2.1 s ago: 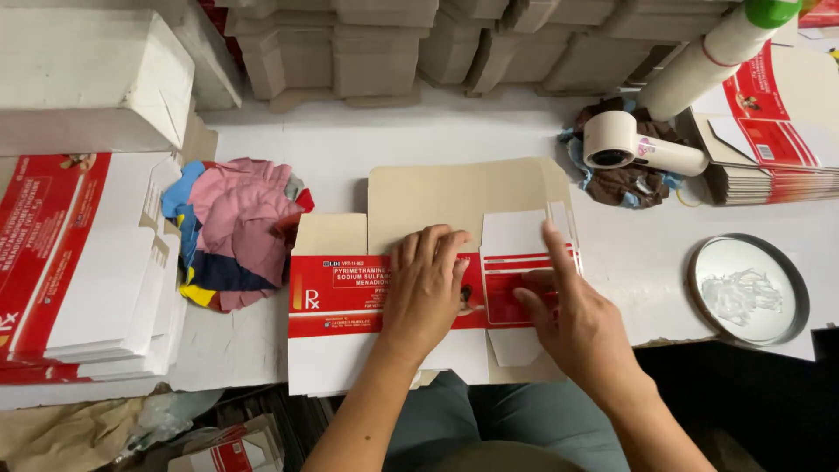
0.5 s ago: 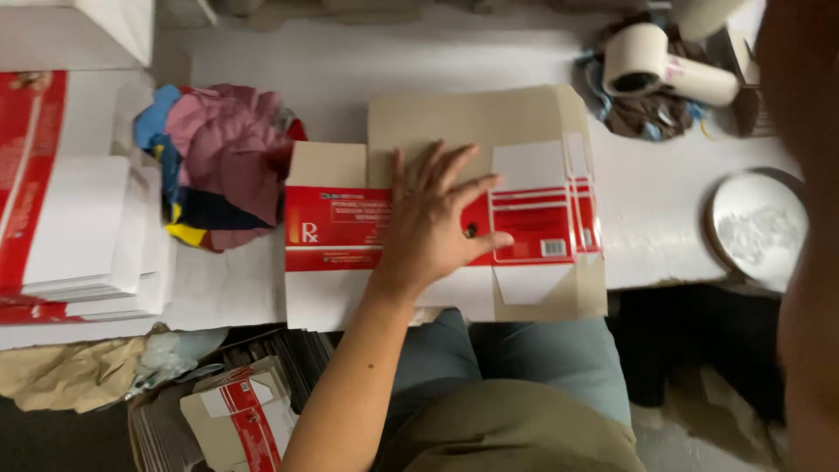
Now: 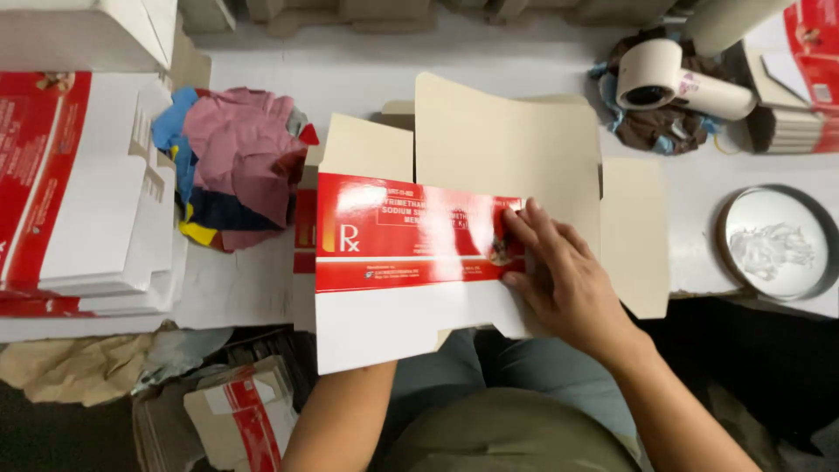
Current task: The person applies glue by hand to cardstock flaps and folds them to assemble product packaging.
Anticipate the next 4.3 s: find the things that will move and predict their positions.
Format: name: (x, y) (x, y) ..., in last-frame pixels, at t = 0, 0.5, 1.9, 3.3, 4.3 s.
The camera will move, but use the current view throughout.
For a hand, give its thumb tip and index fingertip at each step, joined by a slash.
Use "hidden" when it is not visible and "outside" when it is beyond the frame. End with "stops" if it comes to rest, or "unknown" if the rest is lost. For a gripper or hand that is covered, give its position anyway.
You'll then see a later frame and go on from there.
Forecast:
red and white carton blank: (465, 226) (475, 230) (465, 239) (466, 232) (478, 240)
left hand: (362, 192)/(334, 142) (408, 241)/(375, 178) (499, 217)/(486, 205) stops
right hand: (506, 277)/(532, 198) (495, 293)/(533, 201) (500, 281)/(521, 214) (538, 335)/(553, 278) (546, 336)/(558, 282)

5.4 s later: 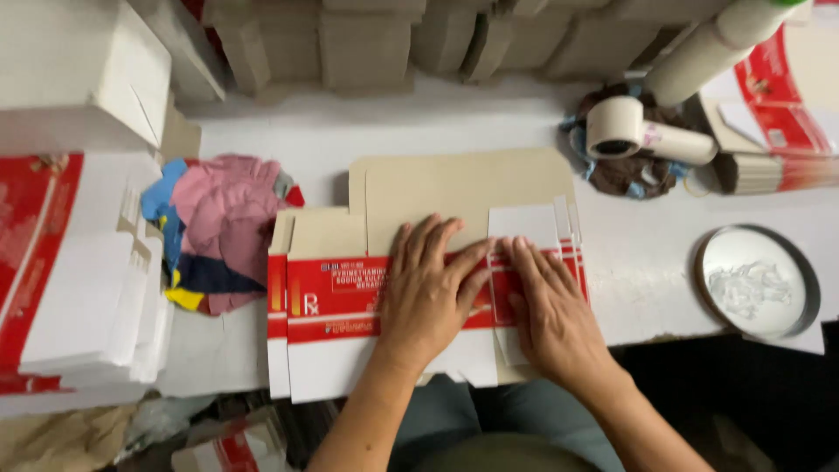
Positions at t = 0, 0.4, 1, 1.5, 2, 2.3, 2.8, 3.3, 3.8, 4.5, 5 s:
red and white carton blank: hidden hidden hidden outside (450, 247) (450, 259) (449, 264) (436, 276) (426, 274) (426, 267) (455, 261)
left hand: (485, 272)/(490, 237) (503, 291)/(490, 235) (502, 294)/(491, 239) (500, 287)/(484, 234) (334, 226)/(330, 185) (302, 238)/(286, 191) (400, 295)/(368, 231) (428, 256)/(423, 212) (468, 238)/(460, 222) (476, 231)/(460, 223) (481, 233)/(471, 226)
right hand: (516, 294)/(514, 242) (471, 349)/(524, 232) (527, 187)/(564, 78) (625, 40)/(600, 2) (494, 297)/(513, 222) (482, 318)/(513, 226) (486, 338)/(521, 233) (480, 335)/(513, 239) (701, 299)/(760, 257) (700, 307)/(729, 288) (537, 286)/(528, 247)

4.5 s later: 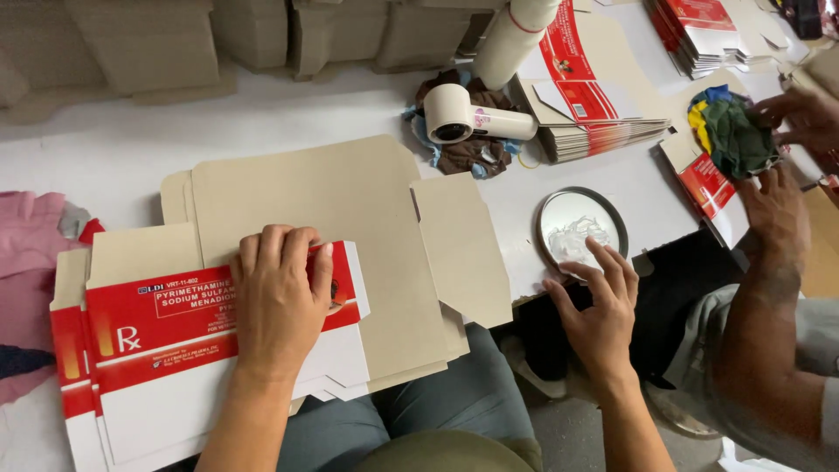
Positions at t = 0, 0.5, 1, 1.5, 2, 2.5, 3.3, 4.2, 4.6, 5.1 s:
red and white carton blank: (282, 295) (320, 280) (309, 286) (310, 286) (306, 284) (306, 282) (299, 284) stops
right hand: (550, 283)/(568, 263) (401, 294)/(383, 258) (379, 282)/(350, 249) (414, 347)/(370, 320) (388, 286)/(346, 253) (421, 349)/(373, 322) (379, 290)/(365, 234) (344, 366)/(372, 231) stops

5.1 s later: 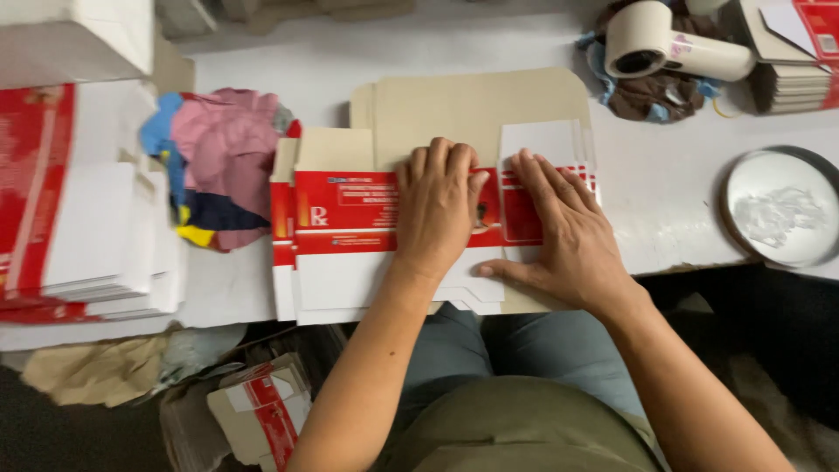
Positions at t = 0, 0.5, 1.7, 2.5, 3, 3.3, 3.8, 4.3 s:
stack of folded red and white cartons: (439, 203) (439, 203) (439, 203) (514, 222) (464, 235) (498, 207) (499, 155) (500, 167)
red and white carton blank: (443, 201) (452, 205) (452, 205) (518, 222) (468, 235) (503, 232) (505, 224) (502, 216)
pink multicolored cloth pad: (214, 167) (220, 136) (405, 282) (279, 110) stops
left hand: (488, 174)/(474, 166) (265, 153)/(239, 118) (417, 271)/(418, 231) unknown
right hand: (482, 282)/(529, 157) (520, 223)/(525, 159) (529, 221)/(540, 158) (589, 217)/(660, 116) (552, 246)/(597, 136) (599, 237)/(597, 176) (584, 234)/(595, 180) (577, 222)/(585, 197)

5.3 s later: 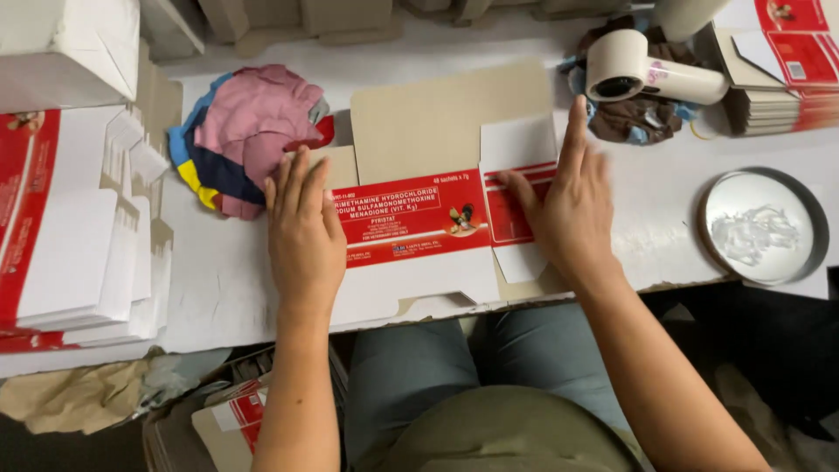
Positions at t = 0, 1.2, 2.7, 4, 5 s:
stack of folded red and white cartons: (433, 207) (425, 197) (417, 201) (417, 201) (424, 292)
red and white carton blank: (433, 207) (425, 197) (417, 201) (417, 201) (424, 292)
left hand: (327, 192)/(321, 159) (373, 205)/(339, 176) (470, 199)/(454, 142) (367, 216)/(323, 167) (314, 360)/(292, 336)
right hand: (506, 172)/(597, 85) (457, 240)/(506, 102) (487, 183)/(491, 114) (461, 201)/(485, 122) (487, 253)/(544, 151)

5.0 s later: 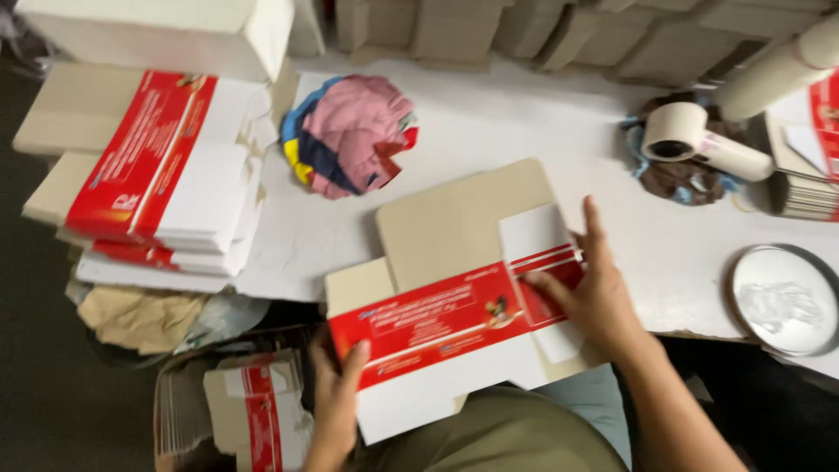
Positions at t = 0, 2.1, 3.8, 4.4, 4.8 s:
stack of folded red and white cartons: (465, 304) (178, 191) (147, 194) (147, 194) hidden
red and white carton blank: (465, 304) (178, 191) (147, 194) hidden hidden
left hand: (358, 346)/(336, 324) (69, 343)/(128, 293) (389, 348)/(388, 339) (428, 337)/(438, 318) (422, 289)/(422, 269)
right hand: (532, 277)/(599, 195) outside (609, 194)/(656, 143) (569, 214)/(582, 179) (549, 203)/(567, 140)

